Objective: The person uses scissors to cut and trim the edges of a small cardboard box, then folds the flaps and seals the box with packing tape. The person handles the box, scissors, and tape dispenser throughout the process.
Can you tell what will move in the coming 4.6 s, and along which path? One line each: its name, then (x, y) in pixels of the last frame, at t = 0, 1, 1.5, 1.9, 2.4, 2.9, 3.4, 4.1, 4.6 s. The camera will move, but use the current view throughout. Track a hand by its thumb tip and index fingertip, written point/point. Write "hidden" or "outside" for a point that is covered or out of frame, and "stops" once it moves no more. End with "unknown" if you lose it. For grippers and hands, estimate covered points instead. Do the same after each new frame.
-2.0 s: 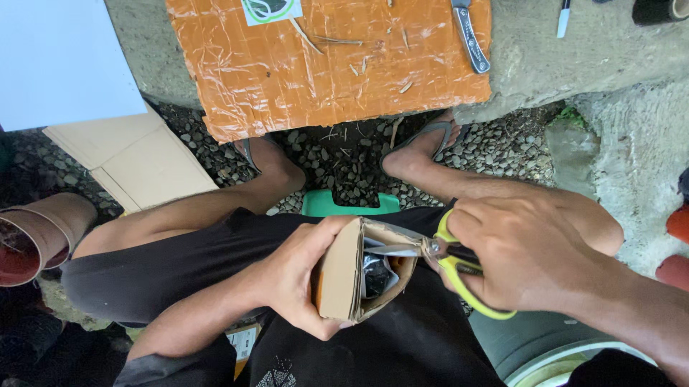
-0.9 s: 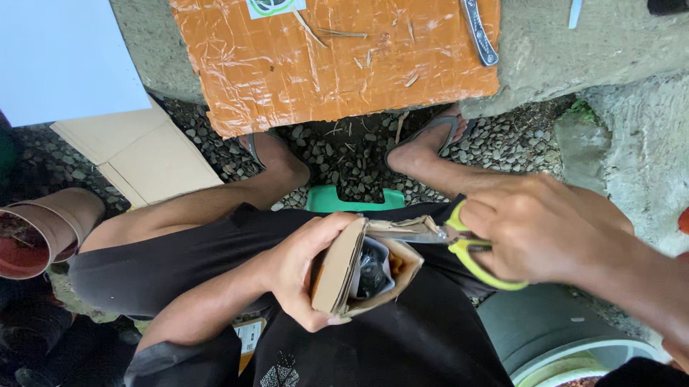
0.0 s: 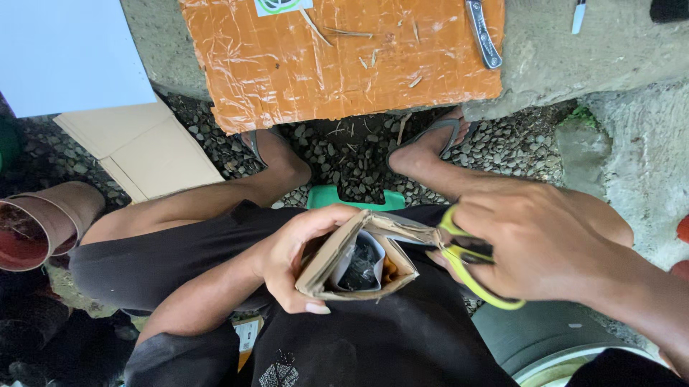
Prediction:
triangular cardboard box: (357, 261) (355, 270) (351, 273) (359, 287) (357, 240) (360, 234) (361, 245) (367, 248) (379, 262)
yellow-handled scissors: (444, 241) (442, 243) (430, 238) (424, 246) (440, 219) (439, 232) (436, 237) (430, 231) (432, 240)
left hand: (321, 311)/(377, 220) (313, 314)/(384, 232) (313, 304)/(386, 231) (325, 316)/(402, 251) (349, 265)/(361, 162) (366, 272)/(338, 171) (373, 279)/(338, 182) (372, 281)/(346, 182) (380, 288)/(364, 198)
right hand: (436, 260)/(451, 241) (436, 269)/(454, 240) (436, 251)/(453, 232) (441, 253)/(446, 229) (439, 239)/(456, 229) (422, 281)/(467, 230) (437, 253)/(458, 230) (416, 247)/(460, 230) (438, 262)/(450, 231)

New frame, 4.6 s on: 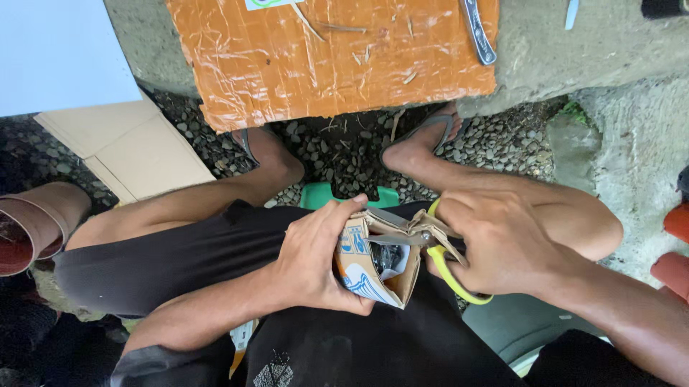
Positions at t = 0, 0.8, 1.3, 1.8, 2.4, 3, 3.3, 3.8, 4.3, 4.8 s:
triangular cardboard box: (375, 261) (379, 265) (383, 272) (351, 231) (340, 223) (355, 238) (329, 240) (336, 253) (342, 277) (346, 293)
yellow-handled scissors: (427, 238) (420, 230) (421, 230) (428, 175) (445, 171) (416, 153) (443, 153) (441, 212) (436, 234) (439, 247)
bent thin cardboard trimming: hidden (424, 202) (429, 201) (283, 83) stops
straight thin cardboard trimming: hidden hidden hidden hidden (425, 145) (349, 103) (329, 95) stops
left hand: (376, 287)/(359, 197) (377, 288)/(366, 209) (378, 292)/(373, 214) (352, 301)/(338, 162) (333, 284)/(336, 152) (345, 299)/(369, 170) (294, 253)/(367, 180) (301, 267)/(376, 209) (295, 294)/(378, 244) (293, 314)/(376, 270)
right hand: (434, 259)/(445, 229) (426, 232)/(434, 220) (428, 218)/(425, 207) (412, 199)/(426, 160) (425, 194)/(446, 169) (375, 201)/(406, 154) (409, 158)/(431, 127) (443, 264)/(446, 201) (443, 290)/(453, 223) (450, 285)/(463, 239)

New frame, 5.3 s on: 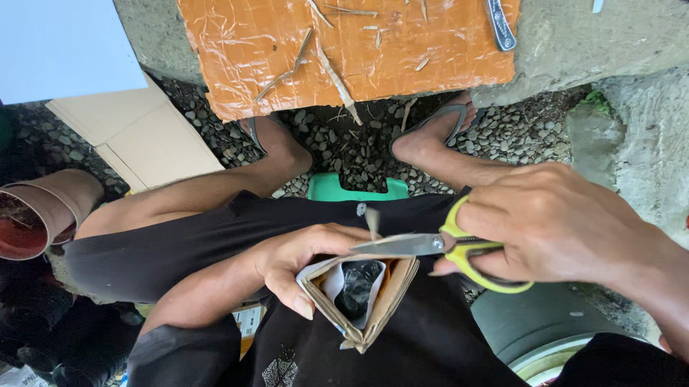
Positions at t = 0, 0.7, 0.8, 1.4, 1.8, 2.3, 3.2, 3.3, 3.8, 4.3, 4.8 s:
triangular cardboard box: (356, 296) (353, 276) (357, 281) (362, 285) (351, 265) (354, 194) (356, 244) (360, 248) (363, 255) (368, 258) (371, 261)
yellow-handled scissors: (442, 244) (438, 230) (434, 231) (438, 234) (478, 174) (462, 181) (439, 211) (437, 214) (441, 224) stops
left hand: (303, 315)/(383, 268) (296, 288)/(389, 245) (299, 290)/(388, 248) (306, 295)/(391, 248) (311, 280)/(388, 227) (340, 256)/(338, 131) (377, 298)/(326, 201) (378, 302)/(332, 200) (378, 304)/(332, 204) (381, 306)/(338, 208) (379, 309)/(343, 213)
right hand: (458, 269)/(473, 239) (450, 290)/(465, 223) (452, 284)/(461, 221) (447, 266)/(462, 226) (456, 209)/(480, 179) (400, 223)/(416, 180) (427, 245)/(459, 196) (434, 251)/(462, 206) (445, 252)/(481, 215) (467, 239)/(474, 214) (468, 244)/(470, 218)

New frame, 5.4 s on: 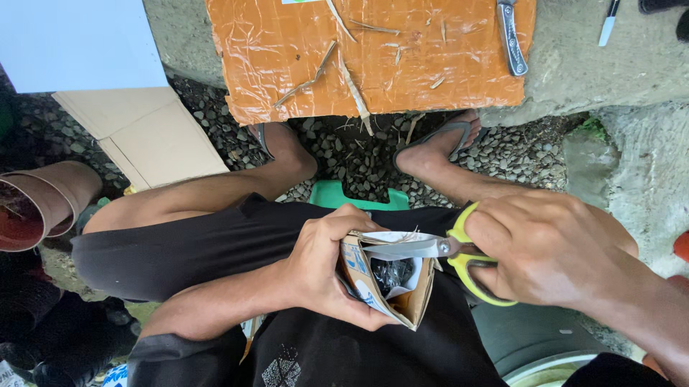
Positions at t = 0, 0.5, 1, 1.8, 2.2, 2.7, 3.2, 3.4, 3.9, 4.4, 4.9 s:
triangular cardboard box: (388, 276) (390, 278) (389, 283) (355, 224) (354, 219) (359, 205) (353, 217) (351, 211) (360, 211) (358, 227) (353, 218)
yellow-handled scissors: (448, 248) (442, 253) (463, 235) (447, 183) (460, 141) (479, 157) (479, 154) (476, 167) (477, 167) (465, 158) (480, 161)
left hand: (389, 317)/(369, 224) (393, 316)/(369, 224) (391, 321)/(369, 228) (334, 264)/(346, 147) (331, 245)/(353, 144) (373, 264)/(338, 140) (338, 233)/(357, 146) (335, 233)/(358, 146) (343, 252)/(353, 138) (360, 248)/(369, 174) (364, 236)/(355, 162)
right hand: (474, 258)/(486, 239) (470, 272)/(470, 241) (467, 238)/(499, 237) (431, 218)/(438, 198) (428, 165)/(443, 154) (410, 199)/(429, 158) (400, 183)/(426, 153) (391, 194)/(421, 166) (411, 205)/(425, 168) (409, 198)/(417, 172) (421, 194)/(438, 166)

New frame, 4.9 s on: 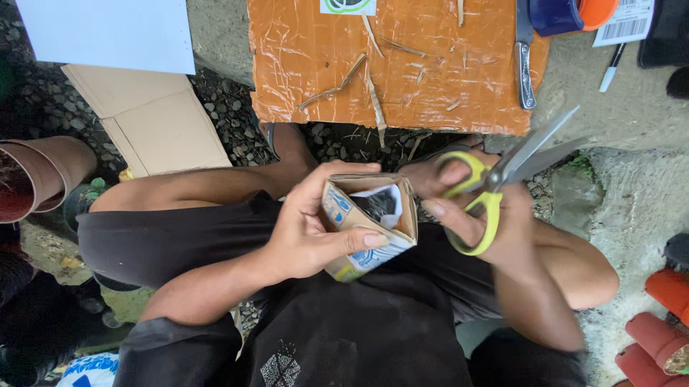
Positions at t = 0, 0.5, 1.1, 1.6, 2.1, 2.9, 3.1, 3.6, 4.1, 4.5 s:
triangular cardboard box: (367, 224) (371, 209) (383, 212) (384, 211) (383, 210) (390, 210) (378, 229) (366, 239) (352, 233) (337, 240)
yellow-handled scissors: (491, 182) (452, 245) (447, 250) (440, 250) (439, 247) (437, 247) (564, 170) (465, 198) (455, 142) (441, 148)
left hand: (377, 241)/(373, 170) (378, 246)/(357, 176) (385, 248)/(369, 179) (387, 245)/(366, 183) (390, 244)/(366, 182) (392, 246)/(370, 185) (382, 253)/(382, 174) (355, 247)/(369, 186) (316, 191)/(361, 147) (307, 169)/(371, 144)
right hand: (432, 208)/(450, 183) (444, 277)/(488, 228) (443, 270)/(487, 241) (430, 274)/(466, 243) (433, 271)/(468, 238) (431, 267)/(465, 249) (537, 202)/(511, 204) (448, 238)/(480, 207) (398, 185)/(409, 162) (382, 191)/(393, 174)

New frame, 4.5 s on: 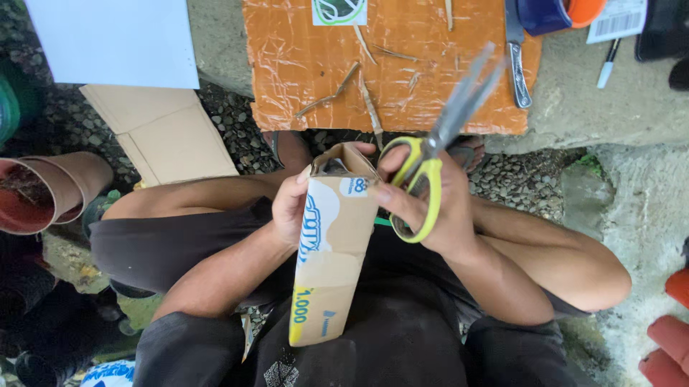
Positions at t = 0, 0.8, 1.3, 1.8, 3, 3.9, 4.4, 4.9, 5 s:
triangular cardboard box: (335, 242) (338, 267) (323, 235) (276, 146) (389, 104) (409, 180) (391, 107) (379, 105) (382, 104)
yellow-handled scissors: (431, 148) (427, 243) (456, 160) (464, 64) (466, 36) stops
flat rectangular cardboard strip: hidden hidden hidden hidden outside (437, 119) (477, 157) (505, 136) (506, 136)
left hand: (303, 173)/(367, 148) (312, 218)/(392, 201) (272, 117)/(354, 128) (142, 61)/(229, 17) (411, 139)/(405, 39) (418, 182)/(429, 111) (408, 168)/(378, 79) (391, 147)/(395, 134) (393, 147)/(397, 135)
right hand: (377, 193)/(389, 177) (430, 298)/(450, 241) (437, 200)/(451, 185) (445, 63)/(467, 50) outside (498, 172)/(515, 109) (520, 195)/(519, 156) (563, 173)/outside (617, 175)/outside

